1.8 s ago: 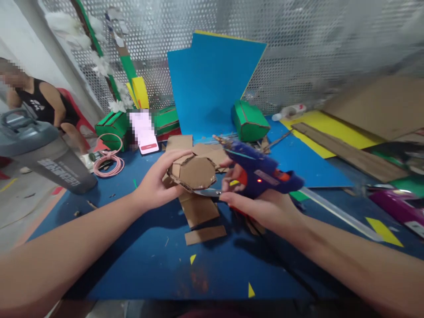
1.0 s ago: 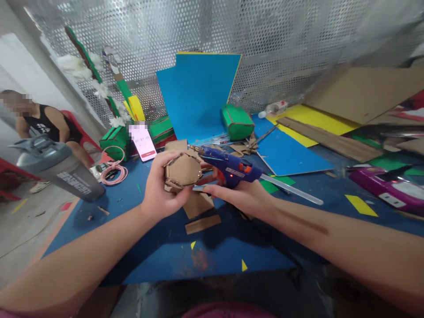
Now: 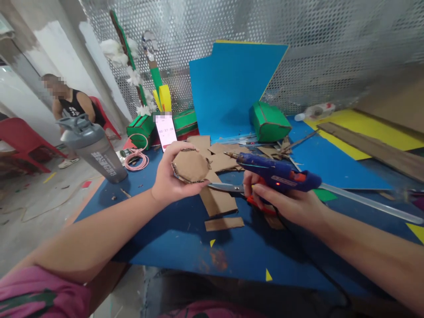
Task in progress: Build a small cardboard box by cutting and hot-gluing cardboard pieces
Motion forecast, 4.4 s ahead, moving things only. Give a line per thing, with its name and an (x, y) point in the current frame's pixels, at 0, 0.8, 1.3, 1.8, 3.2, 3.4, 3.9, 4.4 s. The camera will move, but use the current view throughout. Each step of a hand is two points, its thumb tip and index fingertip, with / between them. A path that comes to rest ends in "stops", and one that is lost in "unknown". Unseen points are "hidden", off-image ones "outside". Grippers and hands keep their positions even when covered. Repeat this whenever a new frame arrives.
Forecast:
brown faceted cardboard box: (191, 166) (200, 165) stops
blue hot glue gun: (277, 172) (265, 186) (264, 185) (268, 184) (281, 173) (281, 172) (275, 172) (274, 174)
left hand: (210, 186)/(193, 150) (213, 186)/(202, 150) (215, 190)/(205, 150) (214, 191)/(203, 148) (214, 178)/(196, 150) (215, 180)/(196, 153) stops
right hand: (250, 182)/(252, 192) (238, 201)/(248, 204) (243, 200)/(249, 204) (245, 195)/(249, 197) (263, 183)/(251, 190) (262, 181)/(249, 189) (258, 182)/(249, 191) (256, 184)/(247, 192)

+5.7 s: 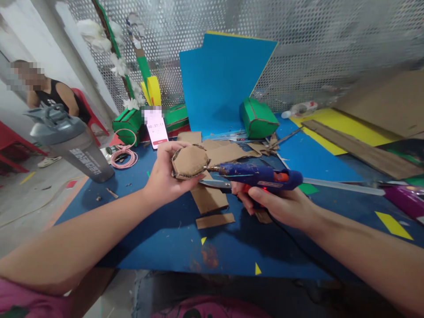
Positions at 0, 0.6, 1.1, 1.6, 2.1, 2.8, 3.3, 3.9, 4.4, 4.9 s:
brown faceted cardboard box: (189, 162) (190, 161) (189, 161) (190, 159) (190, 159) (190, 159) (189, 159) (184, 149) (190, 158) (192, 159)
blue hot glue gun: (260, 175) (263, 174) (264, 176) (255, 188) (261, 190) (260, 188) (262, 183) (279, 163) (260, 172) (259, 173)
left hand: (206, 179)/(186, 150) (206, 179)/(186, 150) (202, 182)/(187, 150) (195, 182)/(184, 143) (198, 181)/(184, 144) (198, 182)/(184, 145) (196, 182)/(182, 143) (163, 139)/(171, 140) (173, 147)/(186, 145) (173, 148)/(187, 147)
right hand: (243, 186)/(233, 192) (246, 186)/(237, 190) (238, 186)/(239, 188) (245, 183)/(241, 183) (239, 194)/(239, 188) (239, 193)/(239, 186) (241, 186)/(241, 183) (250, 170)/(249, 172) (235, 184)/(243, 187) (235, 185)/(243, 187)

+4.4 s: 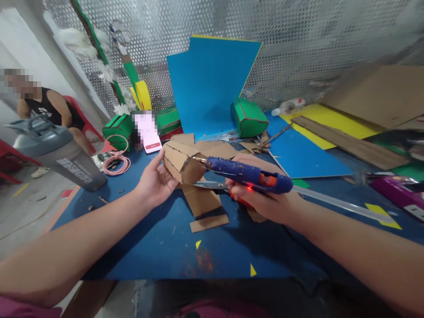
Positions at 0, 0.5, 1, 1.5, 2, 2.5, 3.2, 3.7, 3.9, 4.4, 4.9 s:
blue hot glue gun: (248, 174) (248, 174) (249, 173) (252, 170) (250, 176) (248, 176) (249, 175) (248, 176) (242, 191) (251, 169) (251, 169)
right hand: (225, 187)/(234, 190) (225, 188)/(234, 190) (225, 185)/(238, 189) (228, 183)/(241, 186) (228, 188)/(230, 189) (225, 190)/(228, 189) (226, 189)/(230, 188) (224, 189)/(232, 189) (228, 192)/(231, 191) (227, 179)/(232, 188) (230, 180)/(229, 187)

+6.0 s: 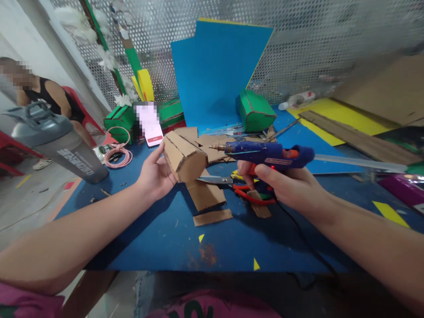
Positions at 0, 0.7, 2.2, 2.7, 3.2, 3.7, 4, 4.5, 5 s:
blue hot glue gun: (270, 155) (263, 164) (262, 168) (260, 171) (262, 174) (262, 170) (267, 167) (267, 166) (263, 164)
right hand: (250, 165)/(239, 173) (237, 175)/(240, 178) (235, 179)/(244, 182) (235, 179)/(251, 187) (238, 181)/(251, 187) (238, 178)/(256, 187) (238, 177)/(257, 184) (237, 179)/(255, 183) (235, 178)/(243, 178)

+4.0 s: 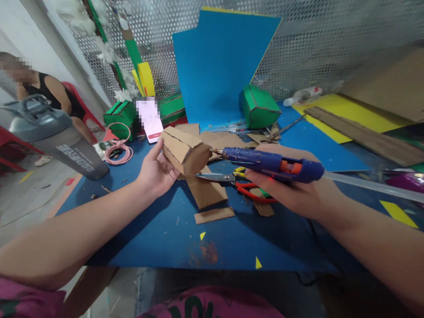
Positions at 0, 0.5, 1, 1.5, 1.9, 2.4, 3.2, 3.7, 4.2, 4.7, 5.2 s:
brown faceted cardboard box: (185, 151) (185, 151) (184, 150) (184, 150) (182, 149) (186, 146) (175, 166) (184, 167) (193, 167) (216, 181) (206, 159)
blue hot glue gun: (272, 163) (272, 163) (268, 161) (260, 155) (262, 151) (256, 170) (271, 164) (279, 157) (274, 142) (276, 149) (286, 140)
left hand: (163, 138)/(178, 135) (163, 138)/(177, 135) (162, 138)/(178, 135) (161, 136)/(178, 133) (161, 137)/(177, 135) (162, 137)/(178, 140) (166, 135)/(188, 144) unknown
right hand: (241, 174)/(261, 181) (240, 176)/(258, 180) (238, 175)/(246, 175) (247, 156)/(249, 179) (246, 155)/(248, 172) (236, 185)/(241, 189) (250, 177)/(246, 182) (257, 169)/(250, 180) (239, 155)/(249, 155) (227, 177)/(239, 161) (251, 151)/(250, 156)

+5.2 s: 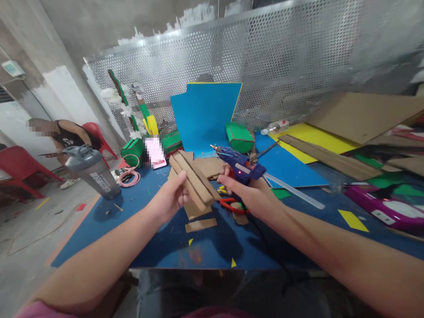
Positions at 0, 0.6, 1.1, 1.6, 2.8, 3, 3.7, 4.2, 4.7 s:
brown faceted cardboard box: (193, 179) (177, 179) (181, 180) stops
blue hot glue gun: (240, 166) (234, 190) (243, 184) (241, 193) stops
left hand: (187, 169)/(195, 171) (166, 170)/(182, 163) (166, 164)/(184, 164) (170, 167)/(187, 163) (170, 168)/(185, 162) (168, 167)/(184, 161) (167, 166)/(182, 161) (168, 166)/(182, 161) (170, 167)/(186, 163)
right hand: (216, 173)/(223, 177) (211, 200)/(221, 201) (223, 194)/(225, 195) (223, 204)/(231, 207) (221, 208)/(236, 211) (222, 208)/(235, 211) (222, 206)/(239, 213) (223, 206)/(235, 210) (222, 207)/(231, 211)

